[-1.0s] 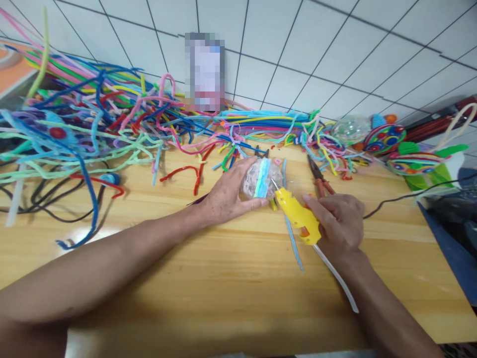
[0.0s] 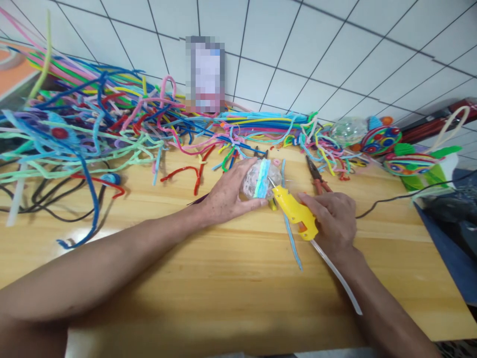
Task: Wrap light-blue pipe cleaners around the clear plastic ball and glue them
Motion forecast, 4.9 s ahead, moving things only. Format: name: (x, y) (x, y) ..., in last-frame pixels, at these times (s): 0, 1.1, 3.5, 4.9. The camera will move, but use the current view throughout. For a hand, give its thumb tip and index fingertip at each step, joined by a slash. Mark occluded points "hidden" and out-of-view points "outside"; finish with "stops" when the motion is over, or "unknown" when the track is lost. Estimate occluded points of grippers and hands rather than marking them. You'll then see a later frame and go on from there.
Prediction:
yellow hot glue gun: (295, 211) (302, 210) (386, 202) (384, 209)
light-blue pipe cleaner: (287, 221) (287, 221) (287, 221) (291, 147)
right hand: (305, 208)/(298, 194) (304, 210)/(304, 191) (367, 216)/(381, 221) (273, 163)/(278, 165)

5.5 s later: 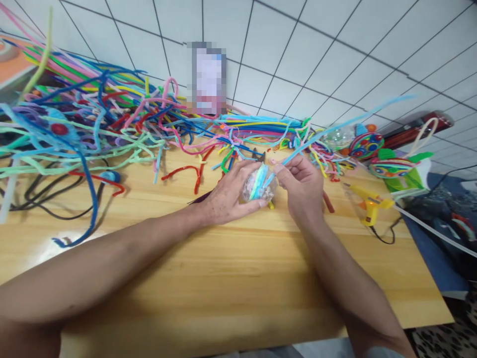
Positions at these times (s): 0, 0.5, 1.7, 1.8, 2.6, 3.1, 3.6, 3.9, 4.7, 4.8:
light-blue pipe cleaner: (328, 130) (351, 124) (343, 144) (352, 137) (346, 140) (345, 139) (350, 137) (354, 140) (357, 138) (358, 139)
left hand: (263, 204)/(266, 165) (262, 202)/(267, 165) (259, 196)/(266, 172) (258, 195)/(266, 172) (257, 195)/(264, 174) stops
right hand: (273, 164)/(284, 171) (275, 167)/(286, 173) (265, 184)/(268, 184) stops

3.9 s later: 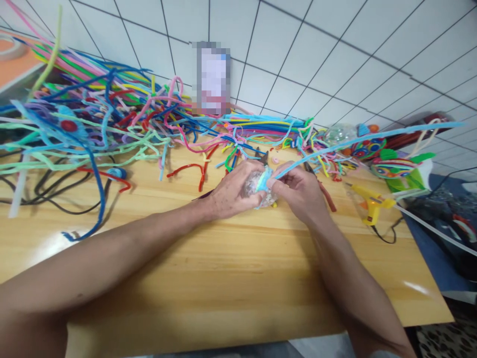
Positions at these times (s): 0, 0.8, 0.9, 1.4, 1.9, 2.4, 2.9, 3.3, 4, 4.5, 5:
light-blue pipe cleaner: (358, 139) (361, 137) (362, 138) (366, 139) (348, 142) (341, 139) (334, 141) (322, 143) (307, 150) (312, 147) (307, 146)

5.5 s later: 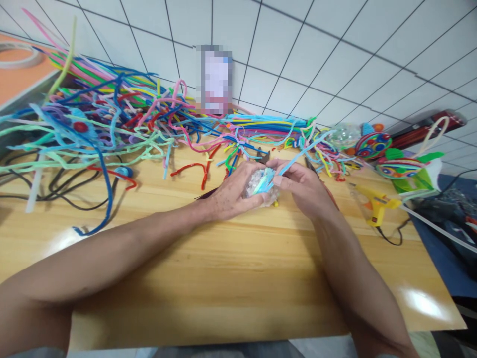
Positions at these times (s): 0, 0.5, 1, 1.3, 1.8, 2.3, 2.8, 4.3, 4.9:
light-blue pipe cleaner: (301, 153) (305, 154) (307, 154) (306, 154) (308, 155) (313, 152) (310, 154) (304, 158) (303, 157)

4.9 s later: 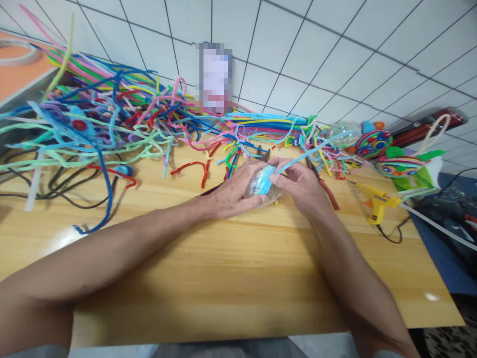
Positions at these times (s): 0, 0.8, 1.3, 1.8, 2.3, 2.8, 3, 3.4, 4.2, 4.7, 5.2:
light-blue pipe cleaner: (303, 155) (305, 156) (304, 154) (306, 156) (306, 152) (307, 154) (308, 154) (308, 154) (309, 156) (325, 158) (315, 154)
right hand: (266, 177)/(273, 172) (267, 175)/(274, 171) (268, 173)/(274, 170) (265, 178)/(273, 173) (263, 183)/(267, 173) (267, 179)/(271, 176) (266, 179)/(271, 176) (263, 181)/(267, 176) (266, 179)/(272, 178) (272, 187)/(278, 186) (265, 182)/(270, 182)

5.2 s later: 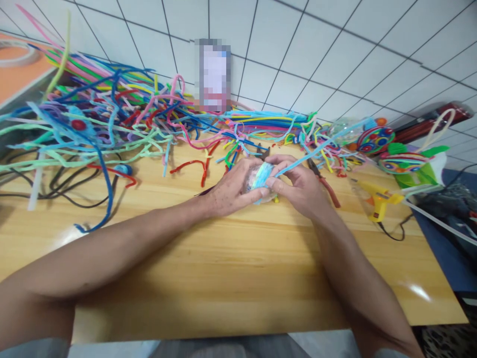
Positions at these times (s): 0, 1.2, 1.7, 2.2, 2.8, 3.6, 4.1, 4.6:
yellow hot glue gun: (380, 198) (380, 198) (378, 187) (321, 200) (307, 204) (308, 208) stops
light-blue pipe cleaner: (315, 151) (303, 139) (292, 135) (294, 133) (307, 142) stops
right hand: (264, 180)/(269, 179) (358, 202)/(363, 203) (358, 192)/(362, 198) (313, 203)/(306, 187) (303, 207)/(295, 191) (304, 208)/(297, 194) stops

